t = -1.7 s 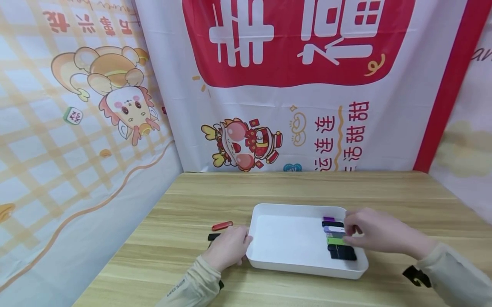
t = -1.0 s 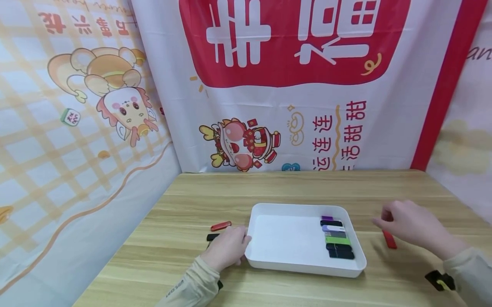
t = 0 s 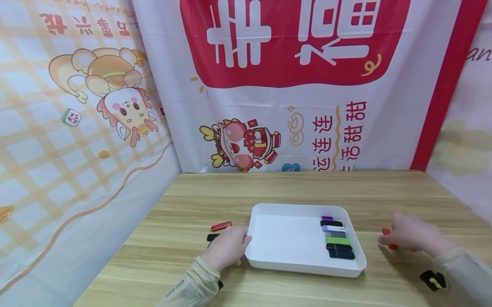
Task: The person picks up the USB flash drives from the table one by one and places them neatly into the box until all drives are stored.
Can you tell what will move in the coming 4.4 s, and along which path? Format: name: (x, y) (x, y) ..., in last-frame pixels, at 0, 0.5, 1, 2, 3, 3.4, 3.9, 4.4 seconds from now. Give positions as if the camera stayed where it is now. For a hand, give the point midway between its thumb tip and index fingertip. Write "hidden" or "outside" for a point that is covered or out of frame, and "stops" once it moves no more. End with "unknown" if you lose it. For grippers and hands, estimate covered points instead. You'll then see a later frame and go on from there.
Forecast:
red USB flash drive: (390, 239) (390, 239) (390, 239) (389, 236) (385, 232) (381, 226) (378, 221) (376, 219)
right hand: (383, 241) (382, 238) (382, 238) (390, 240) (389, 239) (383, 237) (379, 232) (378, 230)

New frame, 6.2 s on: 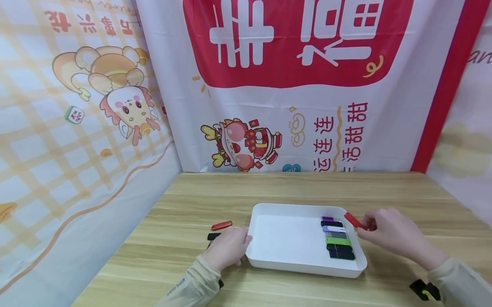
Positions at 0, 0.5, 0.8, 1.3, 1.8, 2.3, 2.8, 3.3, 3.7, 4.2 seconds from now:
red USB flash drive: (354, 221) (346, 227) (342, 237) (339, 247) (341, 257) (342, 260) stops
right hand: (355, 233) (348, 236) (344, 244) (344, 250) (347, 256) (348, 256) (339, 248) (347, 224) (346, 232) (347, 239)

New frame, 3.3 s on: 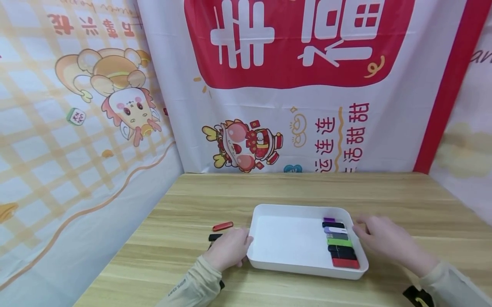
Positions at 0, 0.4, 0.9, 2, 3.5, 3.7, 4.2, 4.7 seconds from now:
left hand: (248, 242) (248, 243) (248, 243) (247, 244) (213, 230) stops
right hand: (348, 225) (348, 233) (348, 240) stops

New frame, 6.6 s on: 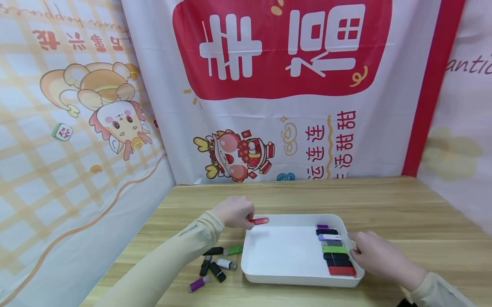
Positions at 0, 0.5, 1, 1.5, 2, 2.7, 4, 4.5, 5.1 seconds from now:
left hand: (249, 226) (249, 228) (252, 228) (252, 226) (254, 225) (226, 230) (223, 250) (218, 250) (220, 254)

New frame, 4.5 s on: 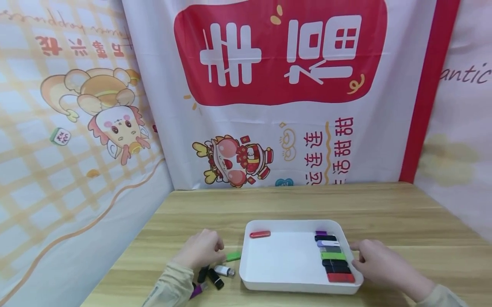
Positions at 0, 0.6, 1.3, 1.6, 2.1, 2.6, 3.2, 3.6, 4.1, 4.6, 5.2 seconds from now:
green USB flash drive: (233, 256) (233, 257) (233, 256) (233, 256) (234, 254) (233, 254) (231, 254) (230, 253) (227, 242) (241, 232) (260, 231)
left hand: (217, 256) (219, 260) (221, 261) (221, 260) (222, 261) (218, 261) (215, 261) (215, 260) (217, 249) (230, 239) (246, 236)

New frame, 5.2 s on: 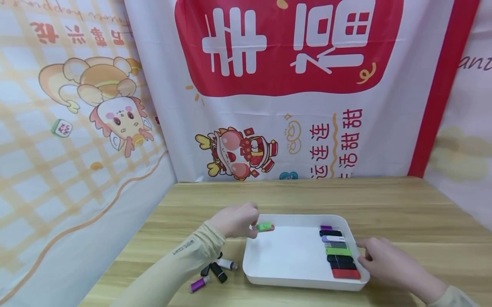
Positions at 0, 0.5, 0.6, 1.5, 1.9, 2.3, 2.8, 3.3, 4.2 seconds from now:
left hand: (250, 232) (255, 233) (256, 233) (255, 231) (243, 224) (221, 247) (220, 252) (222, 255) (223, 264)

